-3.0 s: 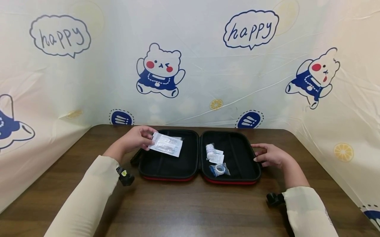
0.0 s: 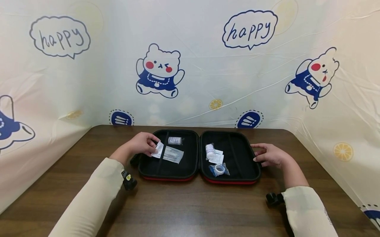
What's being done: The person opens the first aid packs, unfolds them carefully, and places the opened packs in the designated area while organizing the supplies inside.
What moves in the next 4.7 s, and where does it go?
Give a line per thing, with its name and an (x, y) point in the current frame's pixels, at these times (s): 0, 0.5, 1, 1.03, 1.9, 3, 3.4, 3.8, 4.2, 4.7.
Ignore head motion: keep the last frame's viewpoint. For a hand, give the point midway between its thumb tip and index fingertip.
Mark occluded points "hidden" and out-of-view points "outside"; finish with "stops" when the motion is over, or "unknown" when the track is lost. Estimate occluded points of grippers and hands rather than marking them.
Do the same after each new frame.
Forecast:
left hand: (152, 148) (156, 150) (158, 150) (158, 150) (160, 146) (188, 148) (198, 154) (209, 164) (214, 169) (217, 171)

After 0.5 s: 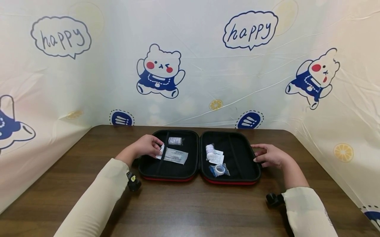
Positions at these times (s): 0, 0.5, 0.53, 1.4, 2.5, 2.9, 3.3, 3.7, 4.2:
left hand: (156, 150) (158, 151) (158, 150) (160, 146) (188, 149) (198, 154) (209, 165) (214, 169) (217, 172)

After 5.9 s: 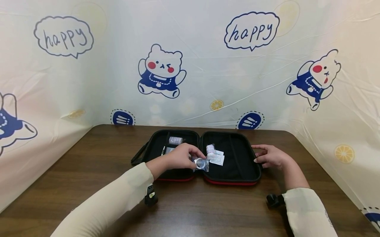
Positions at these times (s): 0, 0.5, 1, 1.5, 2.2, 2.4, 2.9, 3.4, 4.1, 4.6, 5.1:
tape roll in clear wrapper: (201, 164) (193, 163) (184, 162) (174, 164) (156, 162) (152, 162) (150, 162) (156, 164) (165, 166) (168, 168) (169, 168)
left hand: (195, 164) (187, 163) (178, 162) (167, 161) (148, 159) (143, 159) (141, 159) (148, 162) (155, 164) stops

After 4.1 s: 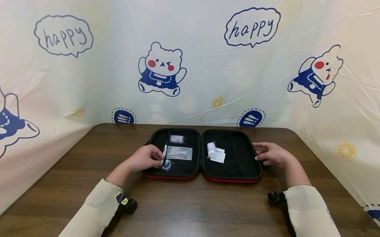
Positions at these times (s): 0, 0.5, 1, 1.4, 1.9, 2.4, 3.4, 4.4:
left hand: (157, 162) (156, 163) (155, 162) (150, 157) (142, 150) (143, 146) stops
right hand: (249, 152) (249, 152) (249, 151) (249, 152) (248, 152) (242, 140) (214, 136) (206, 147)

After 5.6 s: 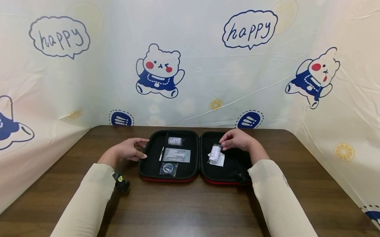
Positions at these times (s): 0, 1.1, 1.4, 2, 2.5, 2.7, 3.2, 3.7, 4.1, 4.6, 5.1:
wrapped white bandage roll: (215, 153) (215, 162) (216, 158) (224, 147) (235, 140) (238, 138) (240, 140) (238, 145) (237, 144) (230, 142) (226, 142)
right hand: (216, 144) (212, 159) (215, 156) (225, 145) (236, 138) (239, 137) (240, 139) (239, 145) (237, 143) (231, 143) (227, 143)

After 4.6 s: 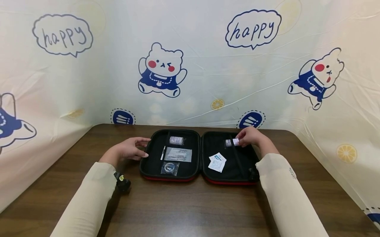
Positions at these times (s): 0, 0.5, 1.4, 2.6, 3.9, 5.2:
wrapped white bandage roll: (232, 142) (228, 142) (223, 141) stops
small white and teal wipe sachet: (218, 158) (218, 158) (218, 158) (218, 158) (219, 158) (235, 150)
right hand: (232, 143) (229, 143) (227, 143) (227, 142) (216, 158) (233, 145)

